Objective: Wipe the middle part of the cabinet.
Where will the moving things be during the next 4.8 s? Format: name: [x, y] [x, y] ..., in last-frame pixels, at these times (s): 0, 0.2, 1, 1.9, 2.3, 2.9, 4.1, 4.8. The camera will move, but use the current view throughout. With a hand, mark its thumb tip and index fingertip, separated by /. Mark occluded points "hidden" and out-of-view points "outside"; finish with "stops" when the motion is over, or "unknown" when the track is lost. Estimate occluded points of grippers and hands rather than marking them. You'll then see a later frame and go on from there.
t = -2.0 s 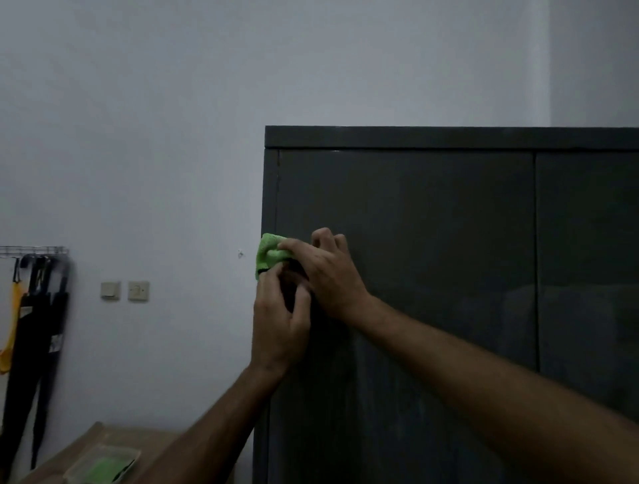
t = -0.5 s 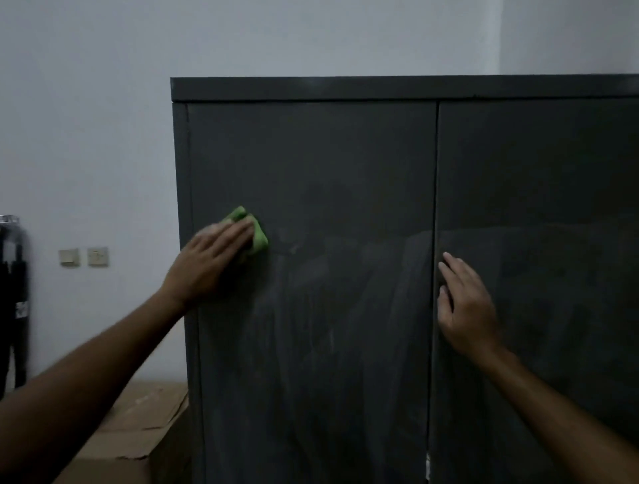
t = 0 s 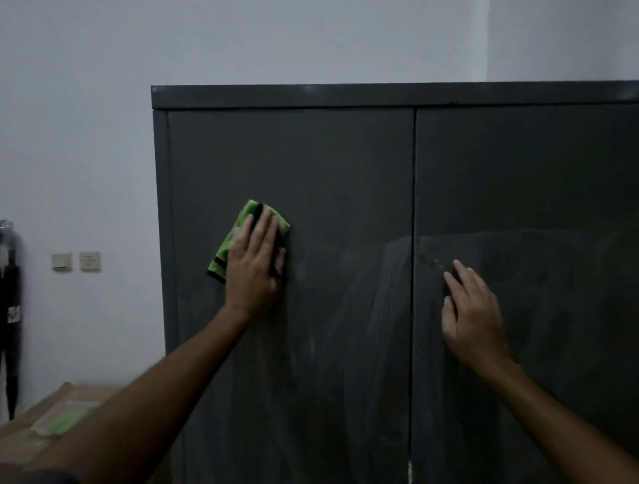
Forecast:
green rag with black trim: [250, 237] [308, 271] [373, 254] [402, 245] [412, 240] [455, 241] [510, 227] [563, 233]
left hand: [279, 249]/[273, 216] [309, 293]/[332, 270] [373, 275]/[399, 249] [419, 264]/[422, 233] [428, 259]/[434, 227] [460, 260]/[476, 231] [523, 244]/[528, 211] [563, 254]/[590, 227]
right hand: [448, 302]/[450, 275] [455, 309]/[454, 280] [449, 313]/[454, 278] [444, 312]/[450, 279] [451, 313]/[458, 279] [524, 313]/[528, 283] [552, 320]/[557, 290] [588, 319]/[603, 287]

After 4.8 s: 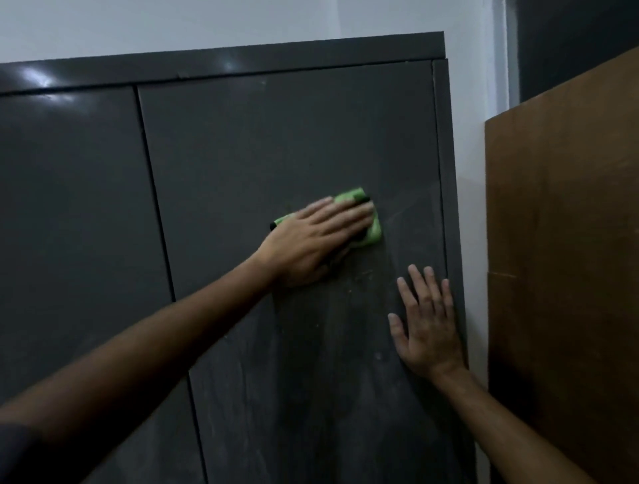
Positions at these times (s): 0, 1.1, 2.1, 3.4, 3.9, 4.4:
green rag with black trim: [339, 220] [432, 196] [353, 232] [437, 308] [432, 296] [433, 346]
left hand: [344, 244]/[365, 210] [433, 228]/[454, 189] [354, 267]/[376, 225] [424, 340]/[454, 274] [358, 315]/[362, 269] [356, 316]/[361, 269]
right hand: [392, 311]/[404, 274] [393, 310]/[403, 280] [396, 312]/[404, 282] [446, 320]/[450, 301] [414, 315]/[448, 290] [417, 369]/[447, 339]

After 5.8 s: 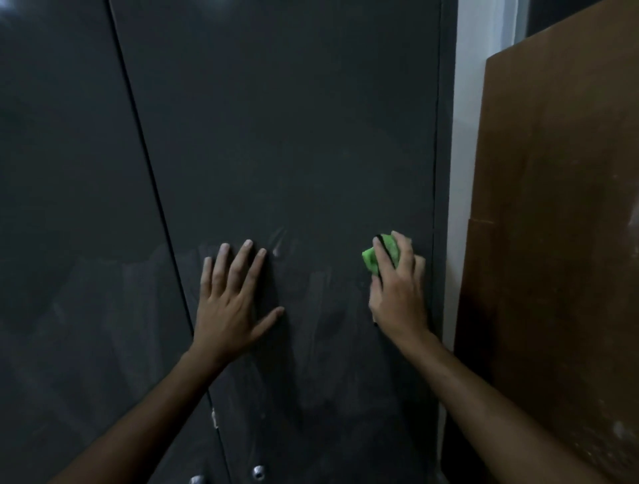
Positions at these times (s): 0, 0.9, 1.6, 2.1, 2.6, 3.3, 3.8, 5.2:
green rag with black trim: [382, 255] [382, 229] [320, 286] [309, 230] [239, 243] [222, 230] [189, 290] [331, 290]
left hand: [279, 303]/[254, 249] [237, 317]/[218, 273] [217, 329]/[199, 278] [169, 347]/[158, 293] [168, 347]/[159, 294] [170, 345]/[155, 292] stops
right hand: [374, 276]/[378, 237] [386, 265]/[383, 232] [341, 299]/[321, 284] [321, 263]/[310, 233] [259, 276]/[239, 246] [241, 267]/[219, 233] [216, 310]/[189, 294] [336, 320]/[330, 296]

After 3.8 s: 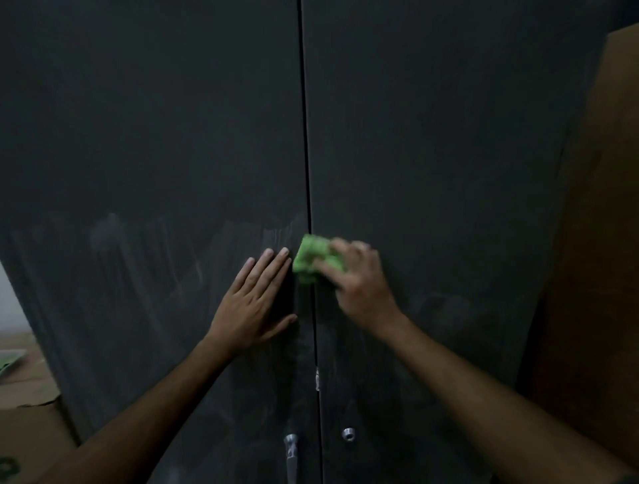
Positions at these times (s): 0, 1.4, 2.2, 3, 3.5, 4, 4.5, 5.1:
green rag with black trim: [316, 258] [444, 267] [469, 257] [480, 272] [491, 309] [510, 259] [513, 214] [453, 283]
left hand: [294, 309]/[281, 256] [295, 311]/[281, 257] [297, 312]/[281, 257] [303, 314]/[284, 259] [303, 313]/[285, 258] [303, 315]/[286, 259] stops
right hand: [342, 278]/[319, 262] [448, 295]/[443, 272] [471, 289]/[471, 265] [493, 302]/[488, 277] [504, 331]/[496, 311] [514, 278]/[517, 258] [514, 243]/[518, 217] [464, 303]/[460, 286]

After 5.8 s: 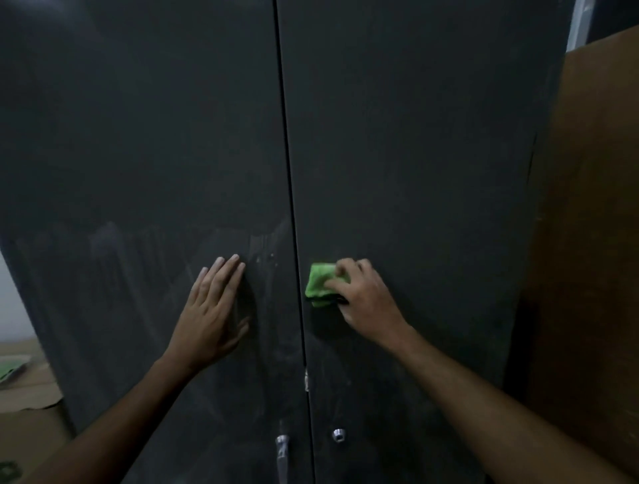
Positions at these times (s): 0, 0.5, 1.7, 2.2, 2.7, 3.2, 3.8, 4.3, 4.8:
green rag with black trim: [326, 283] [277, 262] [251, 220] [205, 294] [205, 239] [176, 245] [159, 229] [109, 270] [90, 276]
left hand: [250, 317]/[239, 265] [215, 317]/[201, 268] [181, 335]/[169, 287] [167, 337]/[154, 288] [169, 336]/[155, 287] [121, 338]/[94, 290] [96, 341]/[69, 288] [97, 341]/[69, 289] [95, 342]/[60, 288]
right hand: [346, 297]/[331, 281] [300, 279]/[281, 265] [266, 247]/[249, 218] [227, 301]/[201, 293] [228, 257]/[205, 236] [191, 270]/[171, 245] [168, 254]/[159, 229] [118, 293]/[102, 271] [92, 293]/[91, 275]

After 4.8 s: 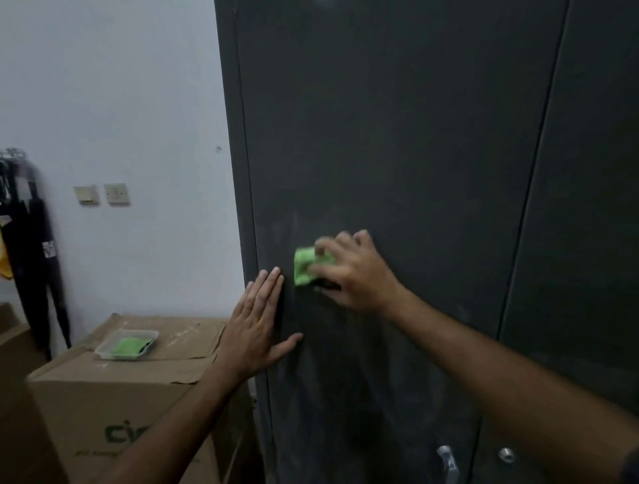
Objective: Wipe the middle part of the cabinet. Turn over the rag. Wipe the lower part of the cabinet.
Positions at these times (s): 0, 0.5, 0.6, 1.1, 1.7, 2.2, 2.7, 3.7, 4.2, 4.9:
green rag with black trim: [313, 266] [293, 229] [282, 280] [265, 217] [261, 309] [301, 346] [325, 365] [336, 392] [348, 394] [290, 304]
left hand: [299, 330]/[275, 275] [296, 328]/[262, 276] [293, 330]/[256, 277] [281, 340]/[256, 300] [274, 358]/[262, 334] [299, 315]/[299, 320] [311, 337]/[320, 338] [316, 404]/[320, 358] [328, 389]/[326, 381] [265, 302]/[243, 280]
right hand: [319, 283]/[312, 266] [299, 250]/[295, 228] [292, 298]/[282, 280] [280, 241]/[271, 219] [278, 319]/[257, 305] [301, 312]/[301, 315] [333, 347]/[330, 336] [357, 402]/[368, 372] [367, 398]/[378, 385] [309, 293]/[320, 289]

